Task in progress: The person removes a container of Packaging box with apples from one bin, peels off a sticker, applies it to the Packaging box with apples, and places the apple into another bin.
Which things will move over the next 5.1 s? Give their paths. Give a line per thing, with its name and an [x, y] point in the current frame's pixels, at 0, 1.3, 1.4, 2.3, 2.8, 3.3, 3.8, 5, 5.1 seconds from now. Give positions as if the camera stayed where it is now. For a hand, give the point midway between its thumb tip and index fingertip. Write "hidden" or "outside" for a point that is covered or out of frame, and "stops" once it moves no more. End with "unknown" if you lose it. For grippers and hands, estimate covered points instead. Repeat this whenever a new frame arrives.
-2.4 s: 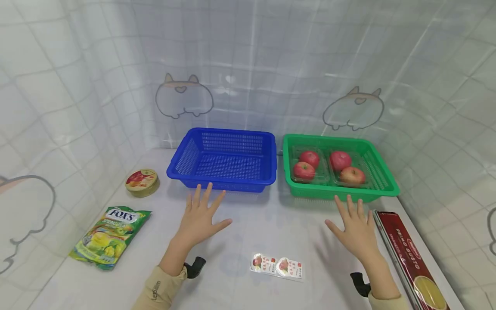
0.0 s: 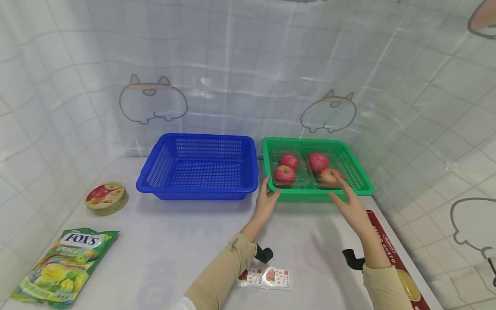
clear plastic box of two apples: [325, 170] hidden hidden [331, 165] [330, 162] [321, 163] [311, 162] [280, 166] [278, 167]
left hand: [268, 182] [268, 185] [268, 184] [269, 183] [268, 181] [270, 179] [271, 175] [256, 169] [253, 169]

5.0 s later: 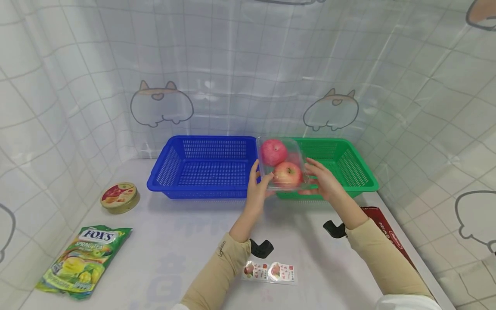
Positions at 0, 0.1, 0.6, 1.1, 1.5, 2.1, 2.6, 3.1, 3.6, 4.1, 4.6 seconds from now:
clear plastic box of two apples: [281, 164] [280, 164] [272, 176] [266, 194] [259, 200] [258, 206] [264, 213] [263, 220] stops
left hand: [258, 167] [255, 167] [237, 168] [232, 173] [226, 178] [219, 186] [225, 210] [226, 217] stops
right hand: [301, 161] [303, 160] [300, 156] [281, 168] [277, 179] [281, 191] [286, 202] [284, 210] [283, 210] stops

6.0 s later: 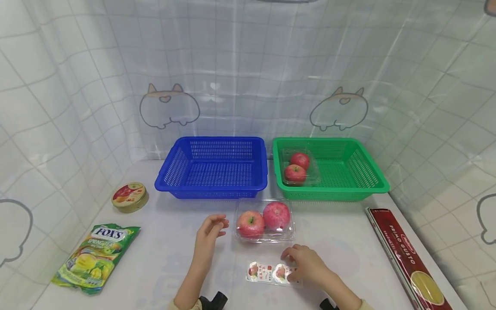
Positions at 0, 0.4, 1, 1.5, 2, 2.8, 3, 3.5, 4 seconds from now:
white and red fruit sticker: [284, 274] [282, 276] [280, 277] [282, 255] [270, 218] [264, 217] stops
left hand: [216, 222] [243, 241] [260, 277] [260, 274] [251, 247] [254, 219] stops
right hand: [280, 273] [277, 276] [272, 276] [275, 253] [269, 216] [262, 212] stops

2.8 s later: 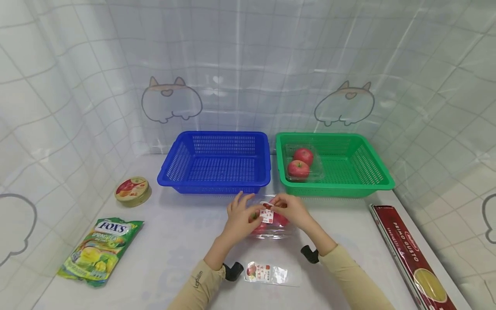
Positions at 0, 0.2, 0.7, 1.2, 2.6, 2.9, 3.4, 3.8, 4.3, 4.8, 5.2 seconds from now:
left hand: [256, 215] [257, 216] [256, 216] [256, 215] [240, 204] [239, 206] [236, 209] stops
right hand: [265, 209] [264, 209] [264, 207] [265, 208] [288, 205] [286, 207] [284, 208] [287, 200] [283, 190] [275, 185] [268, 184]

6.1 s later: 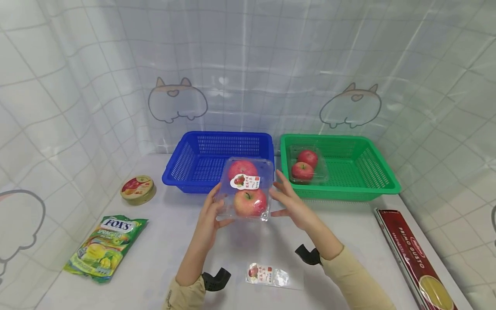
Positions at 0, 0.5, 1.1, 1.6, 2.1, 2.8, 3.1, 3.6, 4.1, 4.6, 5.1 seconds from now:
clear plastic box of two apples: [247, 189] [246, 177] [242, 163] [241, 158] [242, 156] [241, 159] stops
white and red fruit sticker: [245, 182] [245, 170] [243, 157] [242, 151] [243, 150] [240, 154] [240, 157] stops
left hand: [214, 194] [215, 182] [214, 166] [209, 159] [177, 168] [162, 179] unknown
right hand: [268, 180] [257, 180] [253, 167] [252, 160] [252, 159] [248, 161] [246, 163] [251, 163] [252, 165] [250, 155] [271, 148]

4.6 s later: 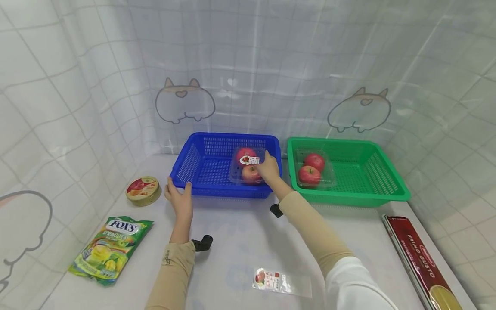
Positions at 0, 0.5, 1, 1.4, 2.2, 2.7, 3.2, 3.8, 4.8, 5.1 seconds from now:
clear plastic box of two apples: [314, 169] [314, 169] [314, 169] [314, 169] [314, 169] [314, 169] [314, 169] [315, 169] [319, 161] [319, 157]
left hand: [169, 180] [177, 174] [202, 170] [222, 167] [288, 177] [295, 184] [292, 184] [293, 185] [294, 178] [292, 170]
right hand: [257, 158] [279, 151] [304, 153] [323, 158] unknown

